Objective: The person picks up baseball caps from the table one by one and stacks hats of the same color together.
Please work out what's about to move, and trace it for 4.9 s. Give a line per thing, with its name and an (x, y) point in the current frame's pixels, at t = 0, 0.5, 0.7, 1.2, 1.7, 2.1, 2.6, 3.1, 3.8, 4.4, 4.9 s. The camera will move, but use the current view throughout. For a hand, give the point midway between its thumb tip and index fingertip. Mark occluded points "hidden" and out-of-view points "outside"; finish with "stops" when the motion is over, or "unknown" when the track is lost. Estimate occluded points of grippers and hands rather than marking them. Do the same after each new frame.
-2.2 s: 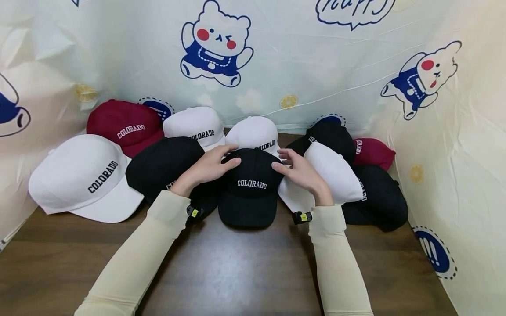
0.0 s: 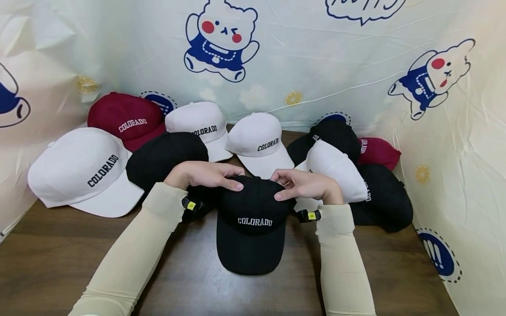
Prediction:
black Colorado baseball cap: (162, 160) (162, 160) (162, 160) (162, 160) (162, 160) (162, 160) (175, 175) (173, 168) (171, 167) (198, 190) (227, 201)
left hand: (234, 189) (231, 188) (231, 181) (176, 137) (140, 142) (139, 149) (141, 154) (143, 142) (135, 139) (161, 159) (198, 166)
right hand: (266, 193) (266, 192) (266, 190) (261, 166) (245, 160) (239, 161) (236, 167) (236, 170) (239, 163) (242, 160) (254, 178)

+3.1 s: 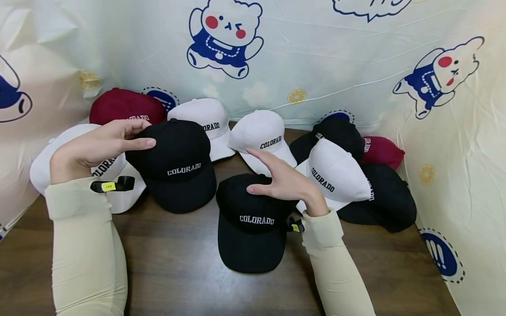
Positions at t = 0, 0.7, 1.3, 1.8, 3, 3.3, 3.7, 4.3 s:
black Colorado baseball cap: (176, 165) (174, 164) (203, 188) (231, 200) (256, 222) (253, 220) (250, 212) (244, 206)
left hand: (145, 138) (138, 136) (165, 156) (202, 163) (237, 185) (236, 182) (231, 172) (224, 165)
right hand: (239, 168) (242, 161) (247, 158) (258, 177) (283, 195) (281, 193) (271, 186) (263, 177)

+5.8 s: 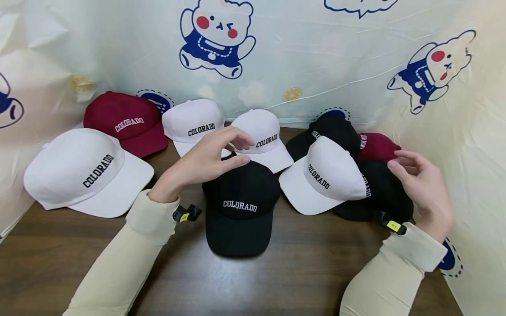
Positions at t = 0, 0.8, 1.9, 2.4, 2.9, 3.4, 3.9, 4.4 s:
black Colorado baseball cap: (381, 192) (379, 191) (402, 163) (409, 137) (359, 132) (305, 151) (292, 161) (264, 186)
left hand: (243, 152) (255, 155) (250, 149) (242, 142) (238, 137) (238, 133) (241, 133) (245, 144)
right hand: (386, 157) (389, 180) (417, 149) (426, 130) (373, 126) (322, 140) (313, 148) (278, 169)

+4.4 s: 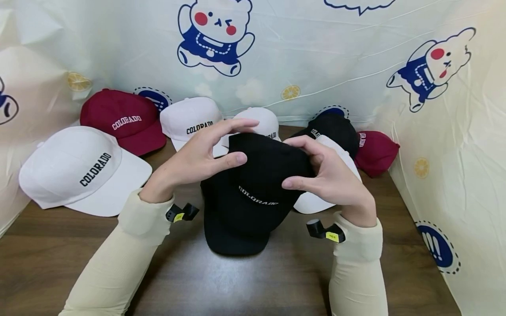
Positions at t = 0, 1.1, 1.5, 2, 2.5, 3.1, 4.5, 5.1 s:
black Colorado baseball cap: (263, 184) (244, 191) (243, 199) (239, 203) (238, 206) (236, 206) (237, 210) (237, 210)
left hand: (244, 142) (227, 148) (220, 157) (216, 163) (212, 168) (213, 165) (211, 159) (218, 141)
right hand: (277, 167) (281, 162) (270, 165) (260, 169) (257, 170) (258, 172) (292, 155) (364, 144)

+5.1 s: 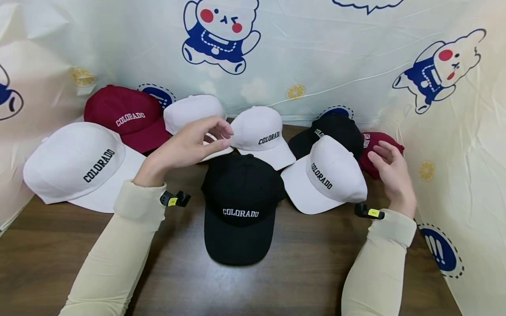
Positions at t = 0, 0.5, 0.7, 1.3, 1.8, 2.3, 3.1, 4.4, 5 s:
black Colorado baseball cap: (335, 129) (335, 129) (335, 129) (344, 139) (368, 141) (394, 129) (324, 117) (251, 190) (248, 192)
left hand: (222, 140) (229, 138) (230, 139) (231, 140) (231, 140) (230, 139) (222, 127) (223, 149) (217, 154)
right hand: (369, 145) (357, 154) (354, 155) (354, 157) (382, 146) (413, 137) (365, 121) (293, 155) (285, 157)

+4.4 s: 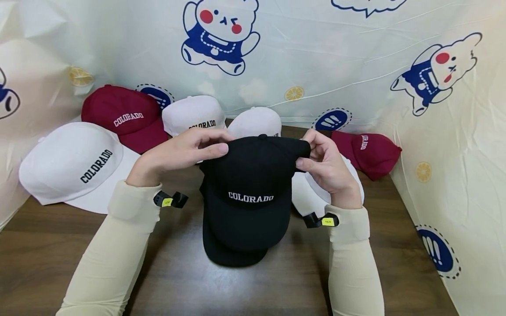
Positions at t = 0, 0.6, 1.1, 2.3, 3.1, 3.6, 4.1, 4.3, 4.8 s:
black Colorado baseball cap: (251, 190) (248, 193) (243, 208) (239, 209) (238, 203) stops
left hand: (223, 149) (217, 155) (220, 167) (216, 165) (213, 161) (210, 160) (210, 158) (210, 158) (210, 150)
right hand: (293, 156) (285, 158) (270, 167) (265, 173) (262, 168) (260, 167) (260, 166) (261, 167) (299, 158)

